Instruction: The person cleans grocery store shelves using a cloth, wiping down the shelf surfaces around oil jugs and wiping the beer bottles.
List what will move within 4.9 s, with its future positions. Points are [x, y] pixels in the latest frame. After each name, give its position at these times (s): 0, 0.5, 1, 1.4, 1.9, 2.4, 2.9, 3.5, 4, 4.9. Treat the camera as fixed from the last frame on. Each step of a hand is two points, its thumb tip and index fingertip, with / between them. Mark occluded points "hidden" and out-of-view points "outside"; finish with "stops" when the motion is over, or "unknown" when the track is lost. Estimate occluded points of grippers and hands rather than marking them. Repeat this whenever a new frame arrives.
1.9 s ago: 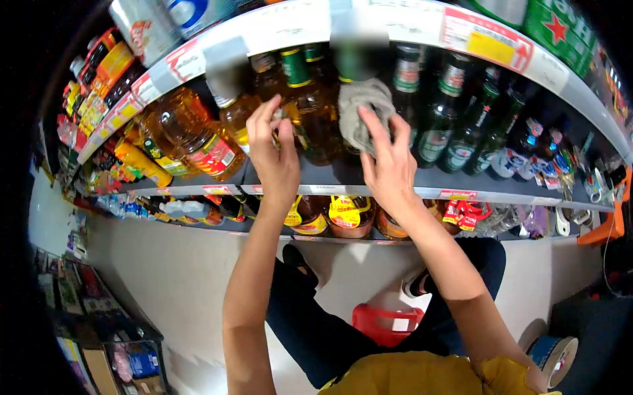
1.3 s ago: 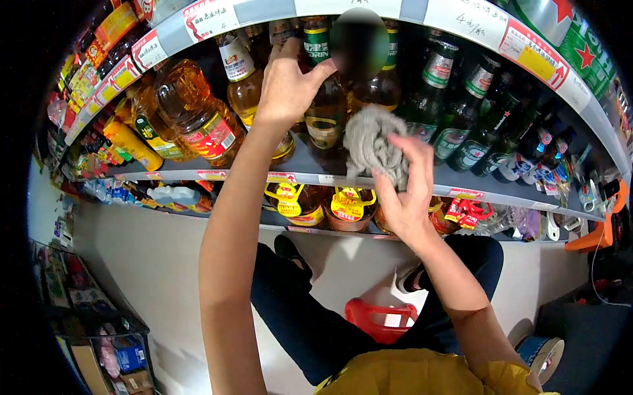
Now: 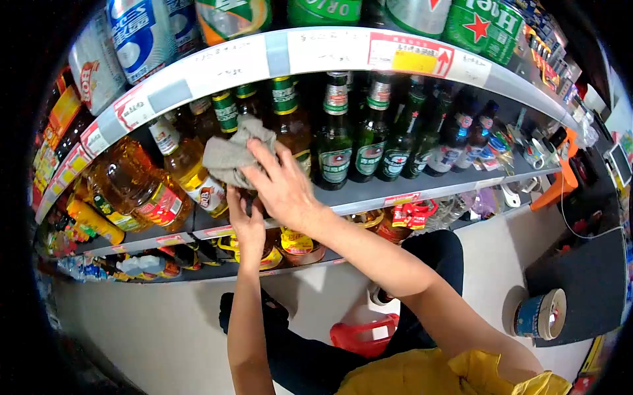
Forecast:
grey cleaning cloth: [235, 153] [264, 207] [273, 156] [301, 205] [382, 299] [385, 327] hidden hidden [310, 333] [266, 150]
red plastic stool: [364, 336] [364, 336] [364, 336] [364, 336] [364, 336] [363, 337] [341, 343] [316, 366] [316, 352] [316, 352]
amber beer bottle with green neck label: [233, 138] [244, 152] [244, 157] [245, 162] [247, 160] [247, 160] [247, 160] [247, 160] [249, 160] [265, 159]
left hand: [257, 199]/[234, 177] [258, 212]/[240, 188] [294, 228]/[279, 206] [301, 233]/[291, 219] [351, 293]/[356, 282] [353, 359]/[353, 356] [315, 330]/[323, 326] [329, 348]/[336, 330] [244, 150]/[198, 122] [252, 187]/[231, 141]
right hand: [259, 188]/[248, 168] [291, 226]/[274, 209] [292, 188]/[289, 165] [307, 230]/[304, 210] [375, 301]/[375, 292] [381, 342]/[378, 338] [347, 365]/[345, 362] [309, 360]/[308, 355] [335, 323]/[318, 317] [248, 202]/[248, 179]

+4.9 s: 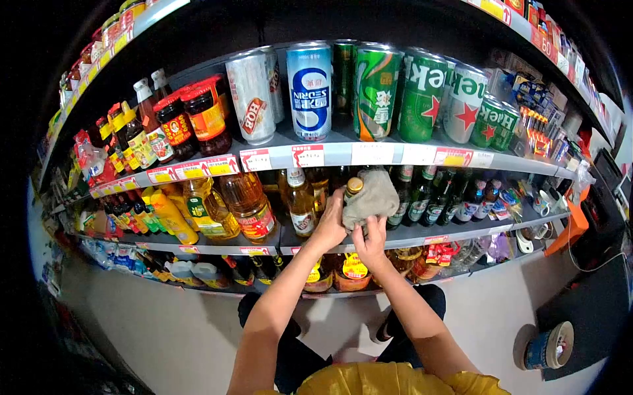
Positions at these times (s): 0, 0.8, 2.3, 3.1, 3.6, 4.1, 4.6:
grey cleaning cloth: [373, 197] [361, 213] [360, 326] [368, 327] [363, 313] [343, 271] [309, 185]
amber beer bottle with green neck label: [353, 202] [350, 235] [347, 320] [338, 319] [339, 321] [339, 323] [333, 320]
left hand: [356, 218]/[345, 188] [357, 236]/[358, 215] [355, 324]/[350, 308] [343, 320]/[338, 312] [342, 324]/[337, 314] [341, 326]/[338, 317] [307, 264]/[300, 256]
right hand: [356, 226]/[359, 212] [360, 234]/[366, 221] [361, 312]/[353, 317] [381, 314]/[368, 317] [371, 311]/[364, 314] [352, 285]/[347, 271] [309, 212]/[308, 195]

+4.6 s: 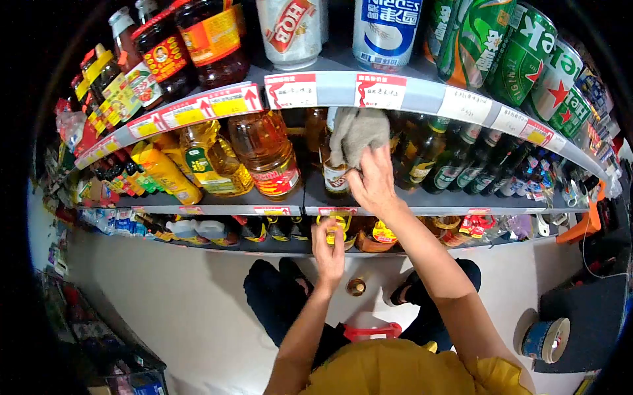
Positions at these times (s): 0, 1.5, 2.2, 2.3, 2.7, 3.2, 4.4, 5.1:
grey cleaning cloth: [358, 133] [323, 137] [359, 152] [361, 157] [333, 182] [337, 190] [351, 188] [338, 186]
amber beer bottle with white HQB label: [335, 168] [346, 170] [378, 166] [384, 167] [389, 168] [439, 207] [397, 277] [388, 281]
left hand: [340, 232]/[333, 222] [338, 156]/[310, 133] [357, 162]/[354, 125] [359, 165]/[359, 134] [329, 184]/[324, 166] [330, 181]/[326, 165] [348, 193]/[352, 172] [327, 202]/[334, 179]
right hand: [355, 171]/[356, 148] [333, 106]/[340, 92] [388, 155]/[380, 135] [394, 154]/[387, 139] [419, 145]/[416, 146] [508, 185]/[502, 197] [402, 262]/[402, 266] [390, 271]/[390, 276]

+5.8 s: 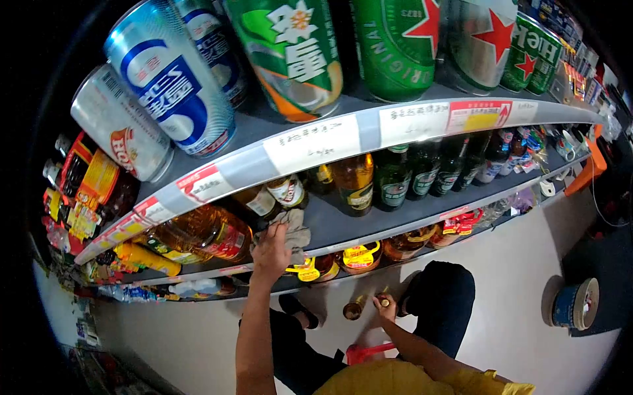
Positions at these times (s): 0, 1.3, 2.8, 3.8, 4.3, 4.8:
grey cleaning cloth: [291, 233] [291, 194] [286, 193] [255, 217] [261, 213] [269, 214]
amber beer bottle with white HQB label: [287, 192] [287, 192] hidden [303, 194] [312, 195] [313, 195]
amber beer bottle with white HQB label: [256, 200] [256, 200] [256, 200] hidden hidden [271, 177]
left hand: [285, 249]/[285, 226] [284, 204]/[266, 178] [277, 212]/[262, 183] [236, 183]/[201, 175] [232, 175]/[223, 159] [250, 182]/[249, 169]
right hand: [378, 296]/[381, 296] [386, 308]/[384, 294] [250, 144]/[258, 132] [274, 158]/[277, 144] [287, 155]/[289, 141] [285, 155]/[290, 137]

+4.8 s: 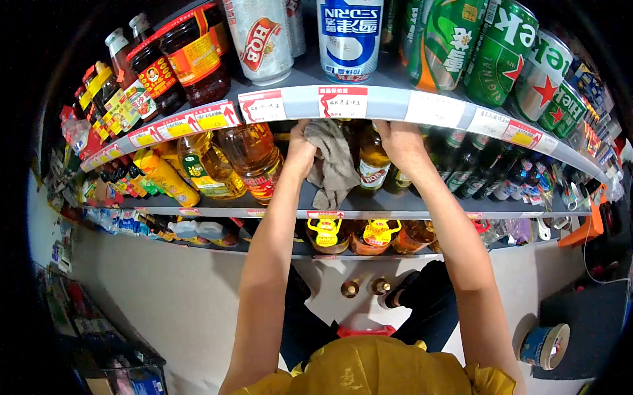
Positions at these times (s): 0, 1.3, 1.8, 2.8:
grey cleaning cloth: [331, 163] [300, 155] [318, 189] hidden
amber beer bottle with white HQB label: [373, 160] [372, 159] [372, 160] [362, 169]
amber beer bottle with white HQB label: [341, 133] [339, 156] stops
left hand: [326, 130]/[326, 119] [312, 166]/[309, 157] [306, 199]/[319, 182] [321, 148]/[322, 132]
right hand: [376, 115]/[383, 104] [376, 118]/[382, 110] [375, 118]/[384, 106] [333, 126]/[334, 115]

